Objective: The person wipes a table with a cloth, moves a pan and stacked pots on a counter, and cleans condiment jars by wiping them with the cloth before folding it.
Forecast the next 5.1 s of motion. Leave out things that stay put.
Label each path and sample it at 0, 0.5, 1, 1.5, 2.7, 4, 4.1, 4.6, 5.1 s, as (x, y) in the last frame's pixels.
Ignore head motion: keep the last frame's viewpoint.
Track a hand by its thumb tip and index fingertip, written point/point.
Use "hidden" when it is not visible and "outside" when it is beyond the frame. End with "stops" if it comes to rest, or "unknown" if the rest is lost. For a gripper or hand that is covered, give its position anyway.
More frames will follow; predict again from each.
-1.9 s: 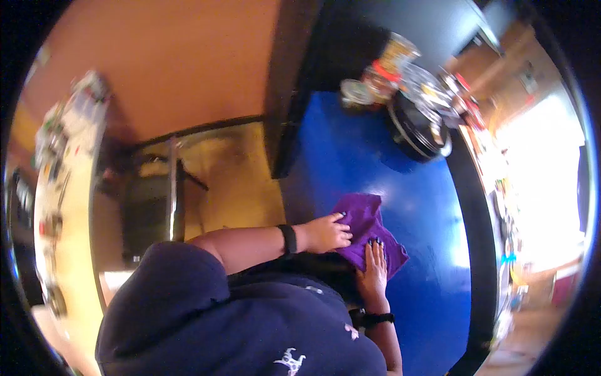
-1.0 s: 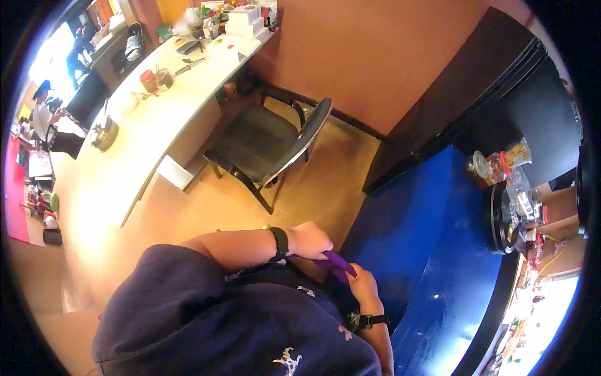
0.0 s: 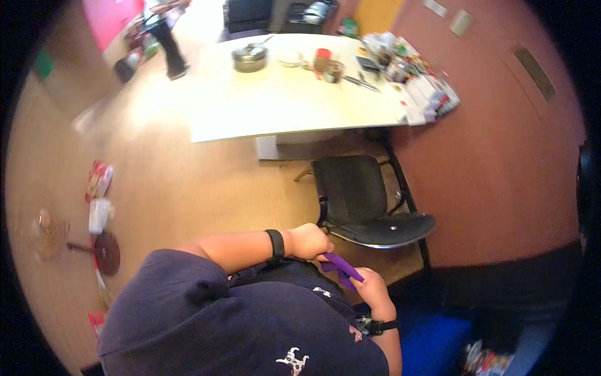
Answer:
purple cloth: (342, 268) (246, 271) (193, 234) (150, 219) (122, 226) outside outside outside outside
left hand: (327, 262)/(323, 252) (240, 285)/(232, 279) (177, 240)/(174, 238) (149, 224)/(147, 224) (125, 243)/(124, 245) outside outside outside outside
right hand: (351, 277)/(350, 273) (289, 295)/(280, 270) (133, 329)/(98, 306) (82, 212)/(69, 187) (125, 211)/(122, 217) outside outside outside outside

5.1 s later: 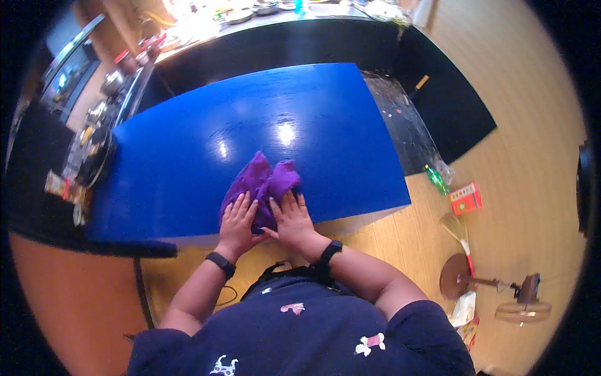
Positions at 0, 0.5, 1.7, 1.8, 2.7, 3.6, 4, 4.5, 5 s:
purple cloth: (261, 188) (315, 183) (359, 181) (337, 180) (219, 192) (366, 171) (386, 171) (349, 187) (283, 333)
left hand: (268, 232)/(257, 201) (314, 225)/(311, 188) (345, 219)/(348, 183) (328, 221)/(328, 185) (235, 233)/(218, 200) (377, 216)/(366, 176) (397, 210)/(391, 174) (358, 214)/(351, 191) (278, 344)/(272, 344)
right hand: (265, 230)/(272, 196) (317, 221)/(325, 195) (353, 215)/(360, 196) (333, 216)/(341, 195) (231, 230)/(229, 208) (377, 207)/(378, 185) (399, 203)/(402, 182) (369, 215)/(365, 194) (291, 328)/(285, 316)

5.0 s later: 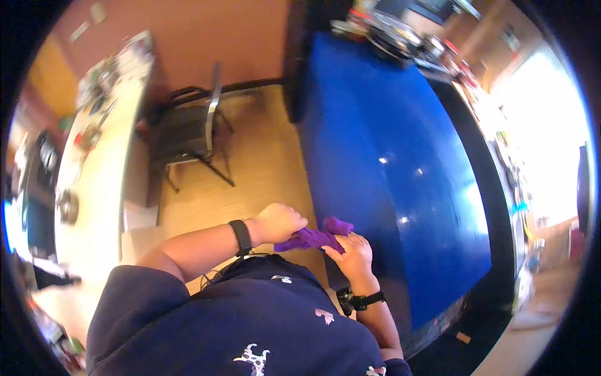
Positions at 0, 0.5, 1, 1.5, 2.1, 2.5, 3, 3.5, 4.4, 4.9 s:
purple cloth: (315, 238) (179, 217) (175, 198) (186, 199) (248, 215) (357, 215) (437, 227) (426, 212) (413, 158) (434, 232)
left hand: (296, 233)/(296, 227) (152, 229)/(152, 224) (155, 226)/(155, 220) (169, 237)/(169, 232) (209, 220)/(212, 216) (317, 187)/(320, 185) (400, 211)/(418, 195) (411, 214)/(424, 205) (393, 155)/(407, 145) (417, 230)/(432, 219)
right hand: (327, 246)/(338, 239) (200, 206)/(212, 200) (192, 176)/(201, 172) (196, 178)/(203, 173) (276, 211)/(289, 213) (394, 234)/(401, 241) (438, 271)/(447, 266) (418, 231)/(436, 233) (406, 171)/(419, 170) (424, 250)/(439, 251)

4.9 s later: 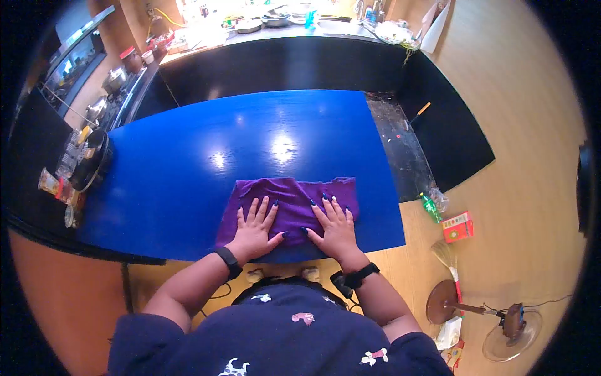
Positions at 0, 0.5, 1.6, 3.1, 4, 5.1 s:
purple cloth: (291, 209) (307, 219) (287, 226) (370, 212) (359, 188) (331, 110)
left hand: (282, 235)/(274, 205) (302, 250)/(299, 220) unknown
right hand: (310, 230)/(316, 205) (328, 239)/(337, 214) (304, 250)/(305, 228) (389, 218)/(377, 208) (377, 176)/(361, 177) (342, 102)/(330, 108)

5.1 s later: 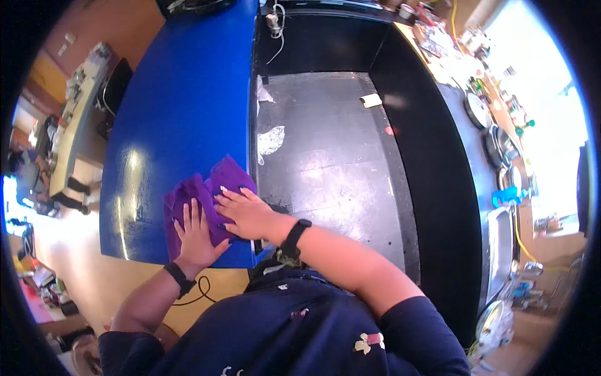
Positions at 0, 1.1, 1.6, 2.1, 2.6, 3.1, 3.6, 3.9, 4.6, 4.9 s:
purple cloth: (208, 205) (224, 199) (197, 172) (200, 108) (206, 65) (225, 56) (231, 128) (281, 141) (375, 98) (405, 98)
left hand: (226, 244)/(202, 205) (256, 226)/(225, 218) (219, 180)/(186, 187) unknown
right hand: (228, 226)/(218, 206) (257, 188)/(231, 173) (212, 149)/(190, 143) unknown

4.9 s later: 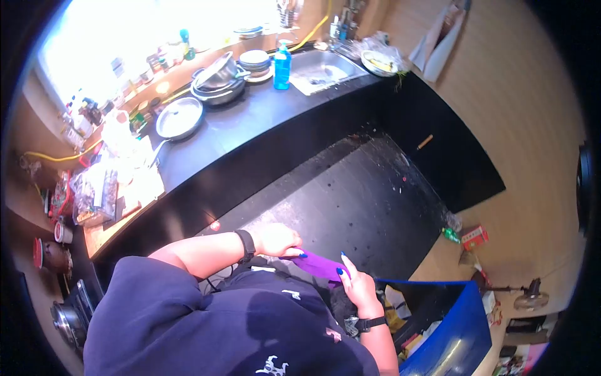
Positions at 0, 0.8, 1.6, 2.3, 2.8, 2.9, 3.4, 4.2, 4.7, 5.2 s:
purple cloth: (317, 266) (229, 149) (211, 100) (205, 113) (212, 116) (213, 117) (208, 118) stops
steel frying pan: (179, 119) (179, 119) (179, 119) (178, 118) (177, 123) (178, 128) (179, 134) (178, 143) stops
glass pan lid with knob: (178, 117) (178, 117) (178, 117) (178, 116) (176, 122) (177, 126) (182, 136) (198, 121) (198, 130) (184, 145)
left hand: (299, 255)/(292, 248) (210, 163)/(210, 162) (164, 156)/(158, 151) (166, 154)/(166, 159) (171, 160)/(170, 166) (173, 168)/(171, 172) (182, 172)/(179, 179) (177, 184)/(173, 189) (173, 184)/(170, 189) (173, 187)/(170, 192)
right hand: (340, 274)/(345, 256) (243, 135)/(238, 133) (219, 100)/(215, 96) (212, 113)/(212, 111) (221, 114)/(221, 113) (222, 113)/(222, 110) (176, 126)/(172, 115) (183, 102)/(181, 97) (183, 116)/(180, 108) (173, 135)/(168, 130)

